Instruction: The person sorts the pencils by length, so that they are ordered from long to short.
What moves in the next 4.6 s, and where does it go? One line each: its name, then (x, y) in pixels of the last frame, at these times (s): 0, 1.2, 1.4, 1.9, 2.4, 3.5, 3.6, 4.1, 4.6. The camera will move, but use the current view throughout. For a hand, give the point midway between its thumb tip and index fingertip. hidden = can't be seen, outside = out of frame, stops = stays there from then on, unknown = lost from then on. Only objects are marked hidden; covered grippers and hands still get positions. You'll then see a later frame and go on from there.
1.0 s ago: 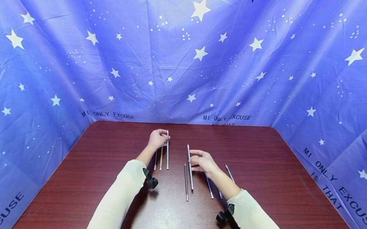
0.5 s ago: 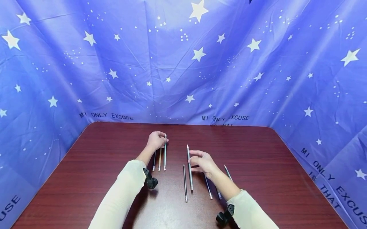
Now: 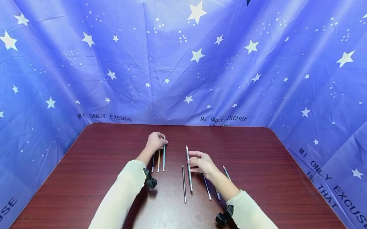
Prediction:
teal pencil: (189, 169) (189, 166) (187, 164) (185, 161) (182, 157) (174, 153) (173, 153) stops
right hand: (191, 159) (191, 156) (189, 154) (186, 152) (183, 148) (175, 146) (175, 146) (172, 147) (172, 148)

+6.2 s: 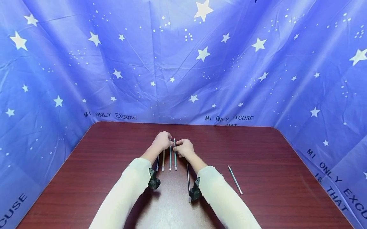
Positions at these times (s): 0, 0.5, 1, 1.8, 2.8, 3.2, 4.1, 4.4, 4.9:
left hand: (175, 143) (175, 143) (179, 149) (184, 160) (192, 173) (194, 172) (191, 172) stops
right hand: (176, 147) (181, 146) (188, 148) (202, 161) (208, 172) stops

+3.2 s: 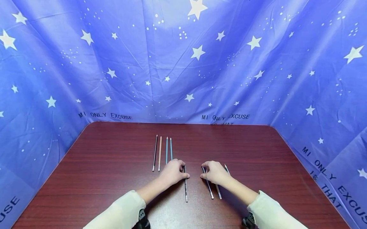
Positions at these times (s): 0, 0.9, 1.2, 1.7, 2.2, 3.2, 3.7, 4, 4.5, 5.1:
dark striped pencil: (186, 183) (182, 183) (182, 182) (181, 182) (182, 179) (184, 173) (184, 172) (184, 172) (183, 170) (180, 163)
dark blue pencil: (208, 182) (208, 182) (209, 182) (207, 178) (205, 175) (201, 172) stops
left hand: (190, 172) (187, 171) (187, 171) (186, 170) (185, 169) (185, 162) (185, 161) (185, 161) (184, 159) (182, 152)
right hand: (204, 173) (204, 173) (205, 173) (205, 170) (204, 168) (201, 164) stops

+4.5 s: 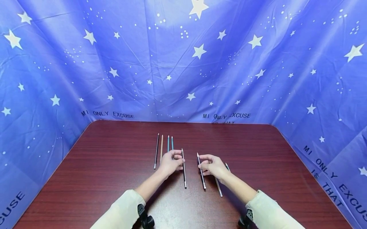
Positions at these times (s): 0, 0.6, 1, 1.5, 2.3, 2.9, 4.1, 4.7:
dark striped pencil: (184, 168) (181, 161) (180, 155) (182, 150) (182, 152) stops
dark blue pencil: (201, 171) (201, 171) (201, 170) (201, 171) (200, 171) (201, 168) (199, 158) (195, 155)
left hand: (186, 157) (183, 150) (182, 145) (184, 140) (184, 144) stops
right hand: (202, 163) (202, 163) (201, 163) (201, 163) (201, 163) (202, 161) (200, 150) (197, 147)

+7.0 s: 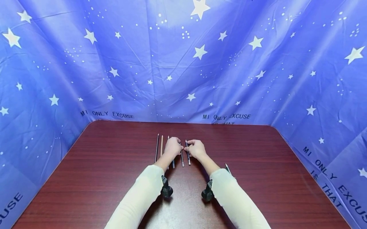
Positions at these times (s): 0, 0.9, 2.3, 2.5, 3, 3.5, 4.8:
dark striped pencil: (182, 154) (181, 155) (188, 163) stops
dark blue pencil: (188, 153) (187, 155) (195, 161) stops
dark teal pencil: (228, 169) (228, 169) (228, 169) (228, 169) (228, 169) (228, 169) (249, 188)
left hand: (184, 145) (184, 145) (195, 150) (198, 153) (206, 165) (212, 172) (217, 175)
right hand: (188, 146) (187, 146) (201, 147) (206, 149) (218, 153) (227, 163) (231, 172)

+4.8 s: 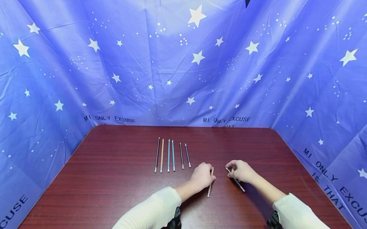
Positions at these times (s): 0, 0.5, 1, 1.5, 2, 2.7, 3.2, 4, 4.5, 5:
yellow pencil: (210, 182) (209, 180) (209, 179) (206, 174) (203, 170) (202, 169) (201, 165) (196, 154) stops
dark teal pencil: (236, 180) (236, 180) (231, 176) (224, 172) (218, 169) (217, 168) stops
left hand: (216, 177) (215, 174) (214, 172) (210, 166) (205, 162) (204, 161) (202, 157) (198, 146) stops
right hand: (230, 174) (231, 174) (229, 169) (222, 165) (217, 162) stops

